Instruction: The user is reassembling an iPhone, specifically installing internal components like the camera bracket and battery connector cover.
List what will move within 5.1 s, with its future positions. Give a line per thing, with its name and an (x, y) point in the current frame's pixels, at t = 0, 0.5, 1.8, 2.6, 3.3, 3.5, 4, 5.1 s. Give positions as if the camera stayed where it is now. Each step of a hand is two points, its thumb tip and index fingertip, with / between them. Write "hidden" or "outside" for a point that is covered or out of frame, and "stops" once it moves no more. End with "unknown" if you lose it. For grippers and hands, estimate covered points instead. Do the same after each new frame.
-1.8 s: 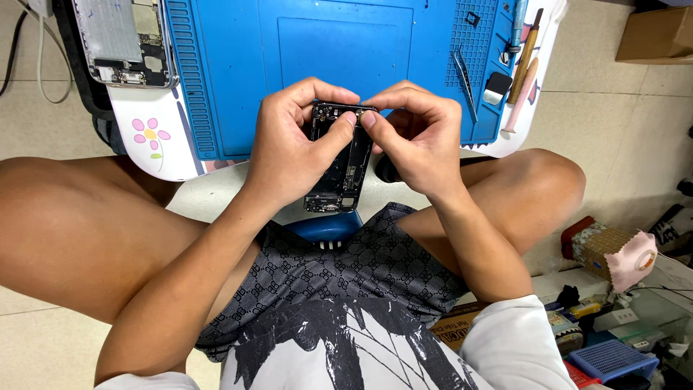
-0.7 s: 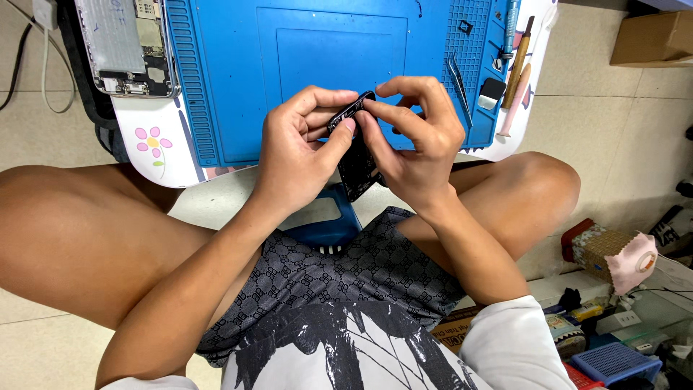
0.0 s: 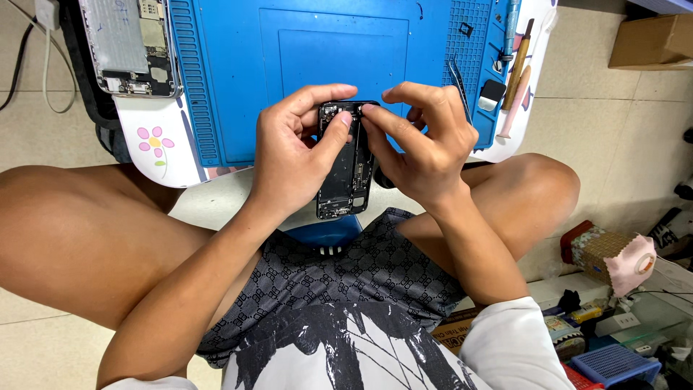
left hand: (349, 115)/(355, 89) (358, 117)/(359, 100) (354, 117)/(351, 104) (359, 121)/(361, 102) (355, 120)/(354, 101) stops
right hand: (368, 106)/(367, 113) (372, 111)/(370, 113) (362, 119)/(366, 115) (374, 119)/(375, 124) (372, 110)/(370, 106) (365, 117)/(366, 106) stops

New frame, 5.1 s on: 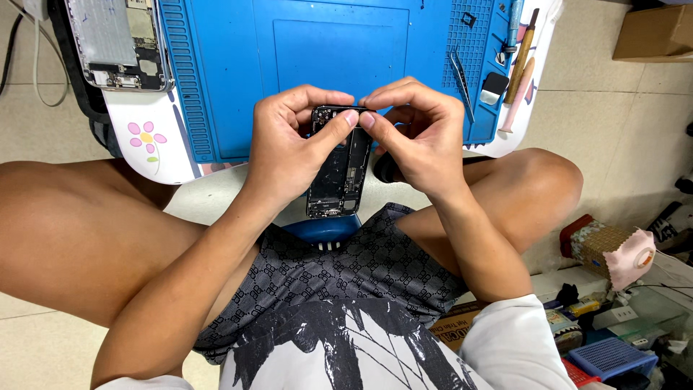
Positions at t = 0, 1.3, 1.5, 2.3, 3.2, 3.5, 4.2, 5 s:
left hand: (355, 114)/(354, 96) (354, 118)/(359, 93) (346, 116)/(360, 94) (357, 133)/(365, 96) (358, 122)/(360, 104) (353, 118)/(359, 101) (349, 118)/(357, 98) (351, 112)/(357, 96)
right hand: (363, 114)/(368, 103) (369, 119)/(376, 119) (371, 116)/(381, 115) (368, 115)/(378, 116) (366, 119)/(377, 123) (365, 118)/(374, 118) (363, 118)/(370, 113) (364, 118)/(371, 112)

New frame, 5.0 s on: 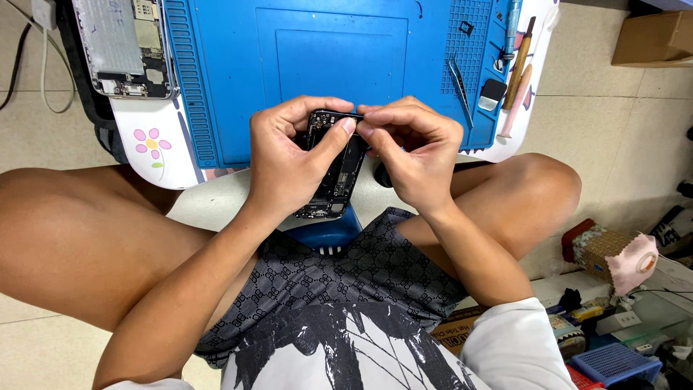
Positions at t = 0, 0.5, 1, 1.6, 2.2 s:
black open iPhone housing: (330, 164) (331, 170) (332, 167) (330, 165) (327, 143)
left hand: (351, 120)/(356, 104) (347, 121)/(347, 104) (347, 122)/(346, 103) (349, 122)/(347, 103) (340, 98)/(341, 85)
right hand: (363, 125)/(369, 119) (357, 125)/(362, 116) (360, 122)/(361, 114) (358, 119)/(357, 112) (445, 68)/(442, 62)

